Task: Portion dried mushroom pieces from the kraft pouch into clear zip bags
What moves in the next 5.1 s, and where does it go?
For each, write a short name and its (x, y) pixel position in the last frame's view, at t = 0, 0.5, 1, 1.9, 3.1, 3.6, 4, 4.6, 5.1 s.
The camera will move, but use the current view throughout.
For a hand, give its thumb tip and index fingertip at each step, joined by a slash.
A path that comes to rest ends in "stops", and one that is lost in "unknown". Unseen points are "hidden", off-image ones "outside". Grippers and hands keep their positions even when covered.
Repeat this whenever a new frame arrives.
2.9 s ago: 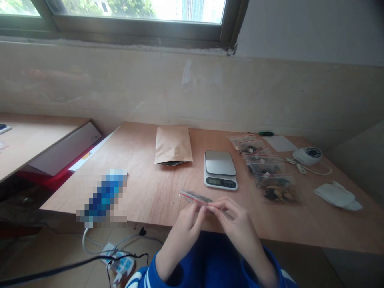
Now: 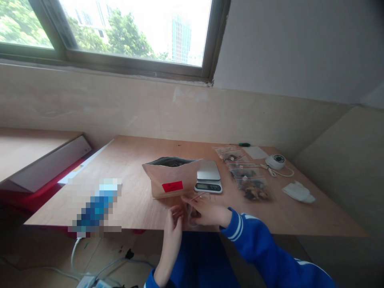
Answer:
clear zip bag: (191, 209) (182, 199) (177, 194) (179, 190) (175, 191) (178, 192) (180, 189) (181, 193) (182, 190)
left hand: (182, 214)/(180, 209) (189, 209)/(186, 195) (186, 200)/(182, 188) (181, 195)/(180, 185) (185, 199)/(181, 189) (184, 199)/(182, 191) (181, 197)/(181, 189) (182, 197)/(181, 189) (178, 193)/(180, 188)
right hand: (192, 221)/(181, 197) (178, 204)/(167, 196) (178, 194)/(172, 192) (175, 148)/(166, 144) (182, 194)/(167, 194) (187, 196)/(175, 192) (185, 197)/(175, 192) (178, 197)/(170, 188) (180, 190)/(177, 182)

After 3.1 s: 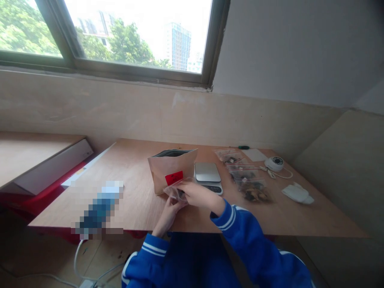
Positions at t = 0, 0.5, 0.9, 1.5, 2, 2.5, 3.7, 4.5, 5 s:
left hand: (187, 200)/(183, 190) (186, 200)/(184, 193) (183, 198)/(183, 191) (184, 199)/(182, 191) (180, 195)/(182, 189) (177, 192)/(181, 189) (175, 191)/(181, 187) (181, 201)/(179, 188) (183, 197)/(182, 190)
right hand: (184, 195)/(169, 195) (189, 198)/(177, 193) (187, 198)/(177, 193) (180, 198)/(173, 189) (182, 191)/(179, 183) (187, 191)/(184, 185) (172, 154)/(164, 152) (187, 190)/(182, 192) (183, 203)/(179, 199)

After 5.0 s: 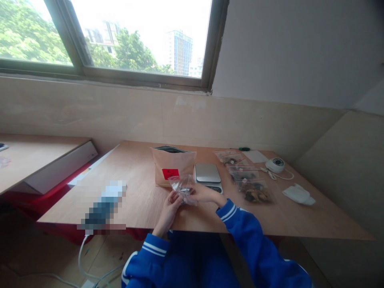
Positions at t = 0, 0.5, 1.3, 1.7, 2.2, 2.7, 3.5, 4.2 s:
dried mushroom pieces: hidden hidden (199, 178) (188, 147) hidden hidden hidden hidden
right hand: (183, 202)/(179, 198) (184, 193)/(181, 190) (195, 181)/(193, 177) (187, 149)/(186, 140) (173, 154)/(165, 152) (191, 162)/(180, 162) (196, 194)/(194, 186) (185, 198)/(178, 195)

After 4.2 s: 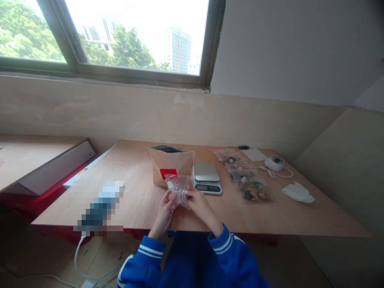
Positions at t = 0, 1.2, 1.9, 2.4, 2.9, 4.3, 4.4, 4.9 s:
clear zip bag: (179, 191) (179, 190) (180, 190) (188, 196) (168, 203) (138, 200) stops
clear zip bag: (256, 191) (256, 191) (256, 191) (256, 191) (256, 191) (253, 190) (253, 190) (251, 201)
dried mushroom pieces: (188, 196) (167, 148) hidden hidden hidden hidden hidden hidden
left hand: (176, 195)/(174, 189) (175, 194)/(174, 189) (176, 195)/(174, 187) (173, 206)/(176, 194) (153, 188)/(158, 192) (147, 191)/(145, 184) (146, 189)/(144, 182) (212, 211)/(217, 213)
right hand: (183, 197)/(176, 195) (166, 151)/(159, 148) (193, 173)/(192, 169) (197, 174)/(196, 178) (170, 213)/(170, 206) (250, 178)/(244, 175) (253, 179)/(249, 177) (249, 189)/(245, 193)

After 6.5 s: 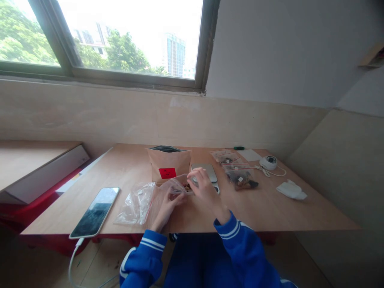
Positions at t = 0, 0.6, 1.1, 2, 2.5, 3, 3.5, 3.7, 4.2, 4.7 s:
clear zip bag: (176, 190) (173, 188) (175, 183) (175, 183) (176, 183) (174, 185) (176, 183) stops
dried mushroom pieces: hidden (185, 187) (186, 170) (170, 148) hidden hidden hidden hidden hidden hidden
dried mushroom pieces: hidden hidden hidden hidden hidden hidden (186, 175) (184, 152) hidden hidden
left hand: (184, 194)/(183, 187) (182, 192)/(181, 191) (181, 191)/(181, 189) (181, 192)/(180, 191) (181, 192)/(180, 191) (182, 194)/(183, 193) (177, 190)/(181, 195) (176, 190)/(181, 195) (176, 190)/(182, 193) (176, 192)/(179, 187)
right hand: (189, 181)/(184, 179) (184, 185)/(177, 188) (189, 162)/(184, 159) (168, 152)/(162, 139) (191, 166)/(183, 169) (180, 194)/(170, 191) (186, 177)/(185, 176) (184, 156)/(183, 150) (182, 154)/(175, 152) (184, 186)/(178, 186)

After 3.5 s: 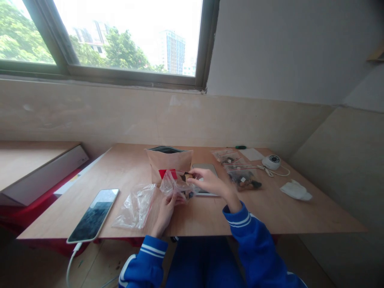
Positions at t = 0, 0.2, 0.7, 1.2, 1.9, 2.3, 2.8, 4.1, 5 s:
clear zip bag: (176, 186) (178, 185) (178, 185) (175, 184) (179, 186) (183, 189) (184, 190) (182, 190) (189, 186)
dried mushroom pieces: (187, 177) (184, 153) hidden hidden hidden hidden hidden hidden hidden
dried mushroom pieces: hidden hidden hidden (187, 194) (187, 195) (187, 198) (193, 194) (169, 149) hidden
left hand: (178, 192)/(182, 197) (177, 191)/(182, 196) (177, 192)/(182, 195) (177, 194)/(180, 189) (182, 195)/(180, 197) (182, 196)/(181, 197) (186, 201)/(180, 197) (182, 197)/(179, 195) (179, 203)/(175, 202)
right hand: (187, 179)/(186, 178) (184, 157)/(184, 151) (183, 155)/(175, 153) (185, 187)/(179, 187) (187, 199)/(181, 189) (189, 192)/(185, 190) (188, 202)/(183, 189) (169, 151)/(164, 147) (201, 169)/(200, 175)

